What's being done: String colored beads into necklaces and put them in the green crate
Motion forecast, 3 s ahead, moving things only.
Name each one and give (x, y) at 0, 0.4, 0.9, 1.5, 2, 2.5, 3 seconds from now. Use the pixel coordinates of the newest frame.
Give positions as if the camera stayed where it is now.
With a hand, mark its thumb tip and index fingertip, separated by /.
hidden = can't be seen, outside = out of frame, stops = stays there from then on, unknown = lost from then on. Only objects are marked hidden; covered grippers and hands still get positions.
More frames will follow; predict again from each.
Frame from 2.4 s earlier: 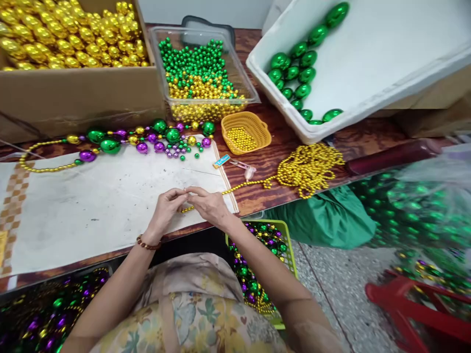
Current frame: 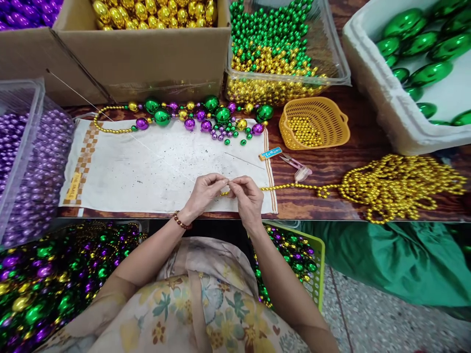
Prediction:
long gold bead strand: (272, 188) (285, 190) (252, 198) (304, 211) (307, 213) (245, 198) (261, 175)
left hand: (232, 181)/(228, 186) (234, 183)/(231, 190) (240, 181)/(236, 186) (231, 132)/(224, 141) (249, 164)/(240, 175) (236, 197)/(210, 198) (181, 162)/(166, 168)
right hand: (233, 181)/(234, 184) (257, 170)/(257, 176) (257, 171)/(257, 166) (236, 174)/(235, 183) (237, 171)/(232, 170) (251, 202)/(250, 195) (328, 187)/(322, 184)

